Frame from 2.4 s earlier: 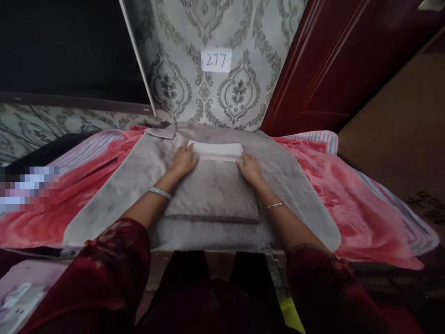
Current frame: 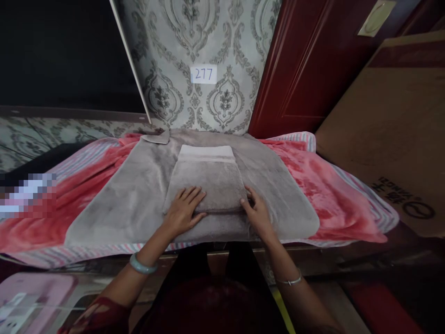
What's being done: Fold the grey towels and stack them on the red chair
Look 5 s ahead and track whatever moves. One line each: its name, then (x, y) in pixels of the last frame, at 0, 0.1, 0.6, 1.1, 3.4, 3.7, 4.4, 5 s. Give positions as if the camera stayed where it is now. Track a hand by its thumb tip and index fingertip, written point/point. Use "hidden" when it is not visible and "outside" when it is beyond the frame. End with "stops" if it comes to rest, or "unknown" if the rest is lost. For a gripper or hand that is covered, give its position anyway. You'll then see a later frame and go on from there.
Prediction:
folded grey towel with a pale band: (206, 178) (206, 178) (205, 178) (203, 177) (211, 194) (214, 196) (212, 192) (210, 193)
left hand: (205, 213)/(206, 194) (205, 213)/(207, 194) (204, 212)/(208, 197) (191, 216)/(203, 211) (187, 203)/(185, 188) (185, 202)/(182, 193) (179, 223)/(174, 203) (180, 235)/(177, 214)
right hand: (241, 199)/(242, 185) (241, 196)/(244, 182) (235, 194)/(233, 194) (228, 195)/(232, 193) unknown

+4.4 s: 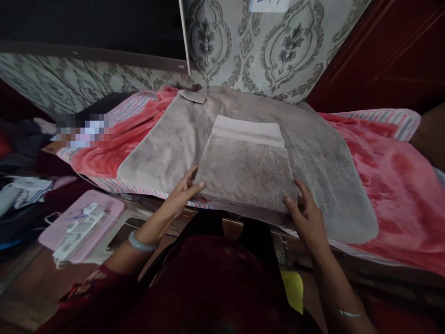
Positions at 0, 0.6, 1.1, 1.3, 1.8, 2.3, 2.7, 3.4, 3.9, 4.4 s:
left hand: (208, 184)/(204, 165) (206, 196)/(205, 175) (201, 194)/(204, 171) (198, 196)/(202, 172) (198, 194)/(199, 173) (203, 181)/(197, 182) (205, 181)/(197, 186) (205, 193)/(203, 189) (205, 190)/(203, 187) (201, 194)/(203, 186)
right hand: (286, 196)/(292, 181) (261, 206)/(257, 193) (289, 210)/(289, 186) (291, 213)/(287, 186) (290, 214)/(287, 186) (292, 212)/(295, 191) (294, 213)/(292, 191) (289, 204)/(288, 198) (286, 207)/(289, 196) (289, 215)/(287, 197)

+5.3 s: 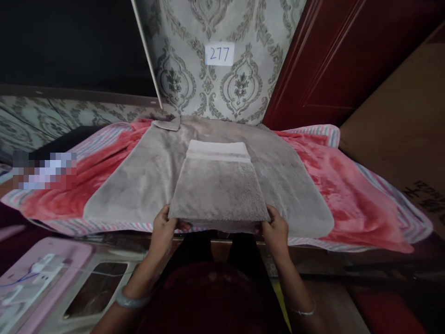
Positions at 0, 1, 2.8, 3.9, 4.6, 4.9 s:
folded grey towel with a pale band: (218, 180) (223, 187) (299, 149) (224, 178) (228, 173) (231, 172)
left hand: (182, 219)/(180, 209) (193, 220)/(189, 219) (236, 149)/(233, 143) (198, 164)/(194, 167) (202, 170)/(200, 169) (204, 173)/(203, 169)
right hand: (263, 221)/(258, 205) (239, 211)/(241, 209) (373, 57)/(358, 66) (234, 156)/(232, 148) (253, 191)/(260, 174) (264, 185)/(264, 168)

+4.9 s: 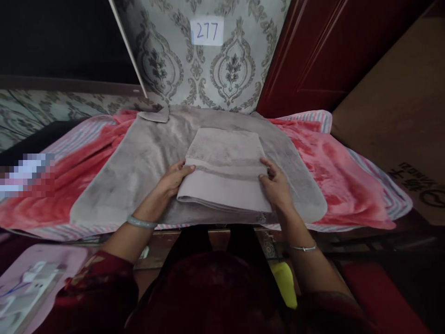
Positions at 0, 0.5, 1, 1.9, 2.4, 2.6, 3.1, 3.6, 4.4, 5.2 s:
left hand: (198, 168)/(196, 163) (192, 210)/(188, 187) (181, 207)/(189, 189) (180, 204)/(193, 189) (179, 204)/(194, 192) (178, 203)/(191, 190) (190, 193)/(193, 193) (190, 193)/(193, 193) (184, 199)/(194, 195) (183, 199)/(190, 185)
right hand: (259, 176)/(259, 159) (253, 217)/(258, 194) (258, 215)/(259, 194) (267, 215)/(259, 190) (267, 216)/(259, 191) (268, 213)/(262, 192) (260, 197)/(255, 194) (259, 195)/(255, 192) (258, 193)/(256, 189) (260, 195)/(255, 192)

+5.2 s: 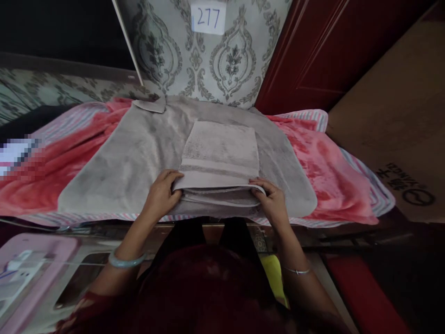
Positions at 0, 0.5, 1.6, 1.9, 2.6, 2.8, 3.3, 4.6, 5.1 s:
left hand: (177, 190)/(184, 177) (177, 190)/(182, 174) (171, 194)/(184, 175) (170, 195)/(185, 175) (169, 194)/(185, 178) stops
right hand: (253, 189)/(249, 186) (257, 200)/(252, 181) (259, 208)/(252, 183) (259, 208)/(252, 183) (257, 207)/(247, 185) (257, 208)/(246, 186) stops

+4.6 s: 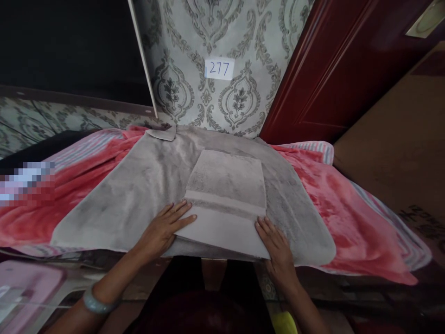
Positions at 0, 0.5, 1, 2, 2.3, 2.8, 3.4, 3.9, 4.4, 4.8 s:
left hand: (171, 225)/(196, 217) (172, 226)/(195, 216) (171, 222)/(197, 218) (175, 224)/(195, 217) (176, 224)/(194, 216) (172, 225)/(191, 212) (172, 226)/(189, 213) (170, 226)/(190, 214) (166, 224)/(184, 206) (165, 228)/(184, 210)

